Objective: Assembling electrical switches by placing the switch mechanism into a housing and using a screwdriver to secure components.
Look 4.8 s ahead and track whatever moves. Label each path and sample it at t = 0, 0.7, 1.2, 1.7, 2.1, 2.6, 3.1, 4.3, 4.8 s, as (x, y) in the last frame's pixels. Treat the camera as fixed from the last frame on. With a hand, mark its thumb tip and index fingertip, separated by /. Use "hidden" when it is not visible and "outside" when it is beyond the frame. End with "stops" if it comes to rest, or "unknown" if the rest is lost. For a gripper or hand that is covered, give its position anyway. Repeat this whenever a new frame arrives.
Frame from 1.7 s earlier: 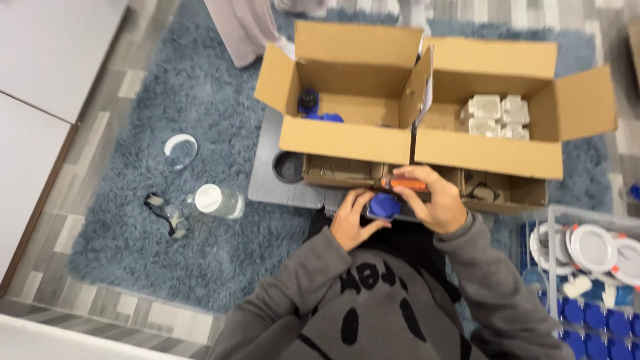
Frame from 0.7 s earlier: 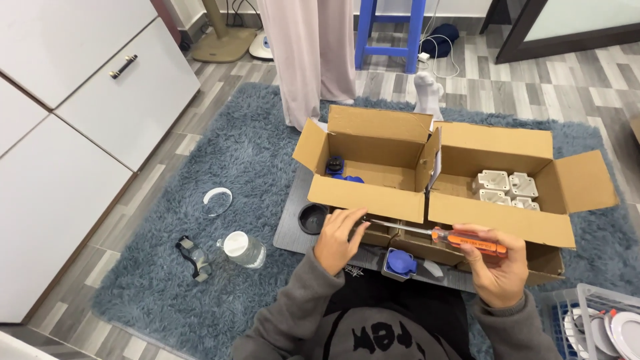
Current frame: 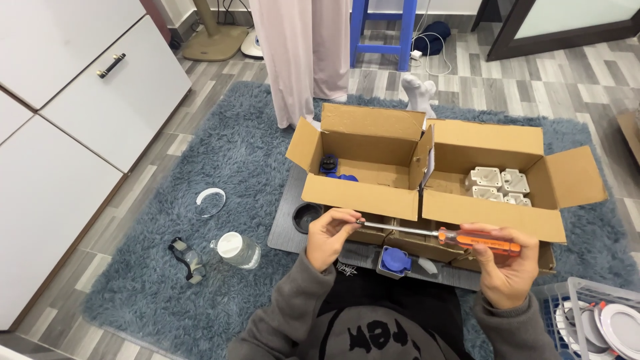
orange-handled screwdriver: (448, 237) (457, 249) (448, 262) (478, 251) (476, 217) (449, 220) (441, 222) (438, 219) (425, 213)
clear bottle with white lid: (238, 250) (238, 250) (238, 250) (238, 250) (238, 250) (238, 250) (248, 260) (267, 197) (270, 198)
small metal screw: (359, 221) (365, 218) (360, 234) (376, 248) (409, 235) (404, 242) (400, 249) (392, 243) (393, 241)
left hand: (357, 228)/(353, 224) (356, 220)/(353, 218) (353, 229)/(350, 227) (372, 260)/(372, 243) (400, 271)/(394, 252) (289, 231)/(281, 216) (248, 265)/(240, 244) (263, 194)/(256, 191) (150, 243)/(146, 239)
right hand: (474, 248)/(499, 237) (476, 271)/(508, 261) (458, 274)/(489, 268) (495, 250)/(552, 239) (485, 218)/(516, 198) (458, 217)/(454, 200) (448, 216)/(444, 200) (442, 218)/(443, 200) (432, 217)/(441, 188)

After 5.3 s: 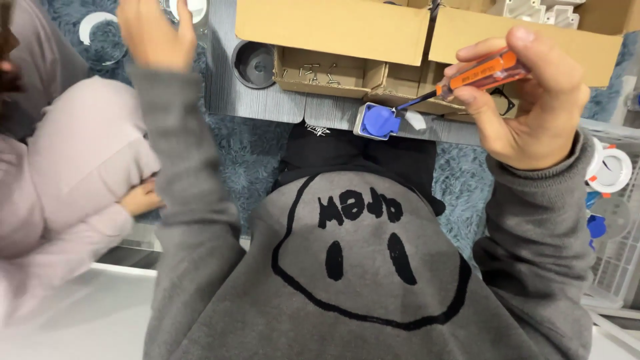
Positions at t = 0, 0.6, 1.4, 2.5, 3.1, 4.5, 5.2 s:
orange-handled screwdriver: (462, 82) (465, 88) (461, 93) (459, 98) (476, 79) (459, 107) (460, 112)
blue-capped socket in white housing: (378, 121) (390, 125) (389, 127) (386, 125) (382, 123) (386, 126) (385, 129)
small metal screw: (396, 110) (413, 119) hidden hidden hidden hidden hidden
left hand: (184, 1)/outside (396, 149)/(380, 114) (397, 143)/(386, 121) (398, 141)/(384, 117) (391, 140)/(379, 118) (394, 144)/(384, 121) (394, 145)/(383, 121)
right hand: (455, 86)/(515, 34) (457, 95)/(504, 46) (416, 90)/(470, 35) (475, 104)/(473, 26) (464, 72)/(511, 13) (461, 123)/(469, 60) (470, 124)/(467, 56)

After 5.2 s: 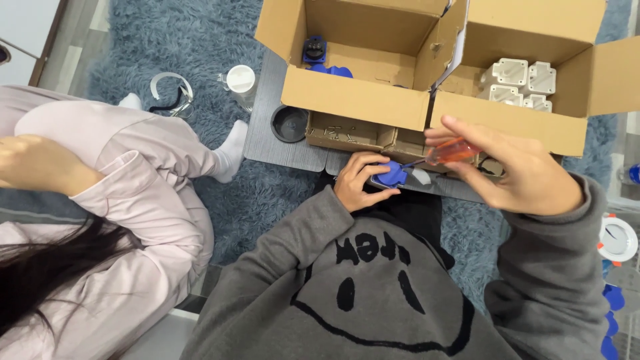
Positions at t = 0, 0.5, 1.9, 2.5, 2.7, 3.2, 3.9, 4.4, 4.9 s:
orange-handled screwdriver: (444, 155) (439, 152) (445, 158) (445, 154) (452, 163) (441, 157) (439, 161) (440, 170) (448, 165)
right hand: (454, 166)/(444, 114) (412, 158)/(446, 111) (455, 174)/(452, 121) (443, 163)/(445, 117) (464, 176)/(457, 126) (406, 159)/(447, 114) (423, 160)/(457, 126) (472, 183)/(449, 137) (427, 162)/(449, 132)

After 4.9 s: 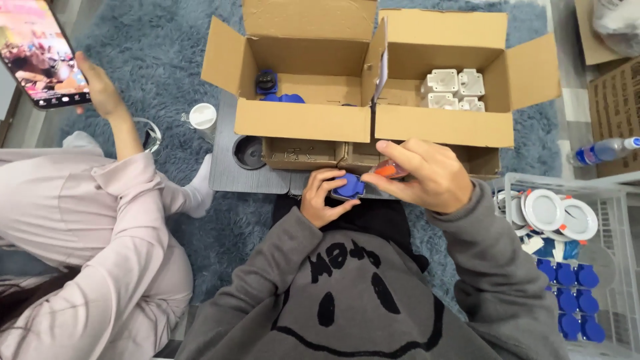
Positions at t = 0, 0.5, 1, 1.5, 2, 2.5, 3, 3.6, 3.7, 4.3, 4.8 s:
orange-handled screwdriver: (386, 171) (394, 170) (389, 171) (378, 167) (384, 168) (410, 152) (353, 154) (396, 156) (409, 160) (424, 187) (426, 193)
small metal screw: hidden hidden hidden hidden hidden hidden hidden (318, 149) (323, 151) (330, 181) (338, 195)
left hand: (359, 199)/(347, 180) (308, 205)/(287, 167) (149, 92)/(91, 64) (361, 207)/(346, 177) (362, 197)/(350, 174) (364, 196)/(353, 173) (366, 200)/(354, 174) (364, 206)/(346, 176) (347, 196)/(327, 172) (329, 188)/(328, 177) (334, 198)/(336, 190)
right hand: (369, 171)/(377, 142) (403, 176)/(382, 144) (389, 181)/(387, 143) (393, 175)/(371, 132) (364, 175)/(386, 131) (410, 156)/(433, 121) (359, 162)/(375, 148) (418, 160)/(441, 153) (437, 166)/(463, 155) (455, 190)/(485, 177) (451, 199)/(483, 179)

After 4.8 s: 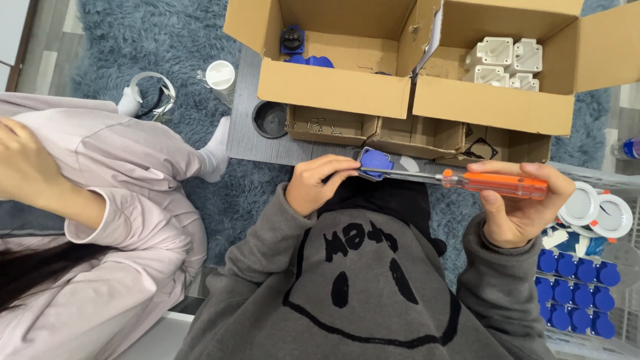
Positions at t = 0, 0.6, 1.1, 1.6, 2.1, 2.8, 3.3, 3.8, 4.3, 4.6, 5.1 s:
orange-handled screwdriver: (458, 179) (479, 176) (445, 163) (414, 166) (409, 163) (422, 154) (397, 174) (410, 162) (394, 173) (398, 172) (400, 174)
small metal screw: (357, 169) (368, 173) (374, 168) (362, 177) (350, 184) (359, 176) (342, 185) (355, 178) (344, 184) (349, 183) hidden
left hand: (352, 172)/(356, 164) (375, 191)/(373, 165) (377, 176)/(375, 155) (374, 180)/(371, 158) (373, 177)/(367, 156) (370, 177)/(365, 155) (369, 177)/(365, 156) (369, 177)/(365, 155) (370, 176)/(366, 155) (371, 177)/(367, 156) (373, 181)/(367, 161)
right hand: (485, 190)/(529, 172) (507, 183)/(588, 162) (451, 167)/(498, 141) (421, 171)/(444, 135) (433, 167)/(434, 121) (407, 151)/(445, 108) (425, 179)/(397, 131) (396, 160)/(423, 119) (428, 183)/(390, 138) (412, 181)/(404, 135) (405, 185)/(408, 147)

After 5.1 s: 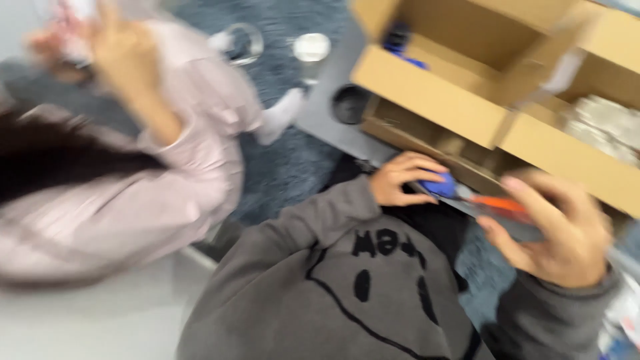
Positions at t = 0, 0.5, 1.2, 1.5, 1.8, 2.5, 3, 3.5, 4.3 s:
orange-handled screwdriver: (488, 202) (491, 201) (493, 209) (492, 204) (502, 198) (492, 204) (492, 210) (495, 196) (456, 151)
right hand: (486, 214)/(511, 179) (479, 205)/(503, 179) (488, 213)/(504, 187) (476, 195)/(513, 171) (506, 216)/(519, 169) (469, 201)/(497, 180) (488, 217)/(500, 188) (476, 196)/(533, 176) (462, 160)/(496, 153)

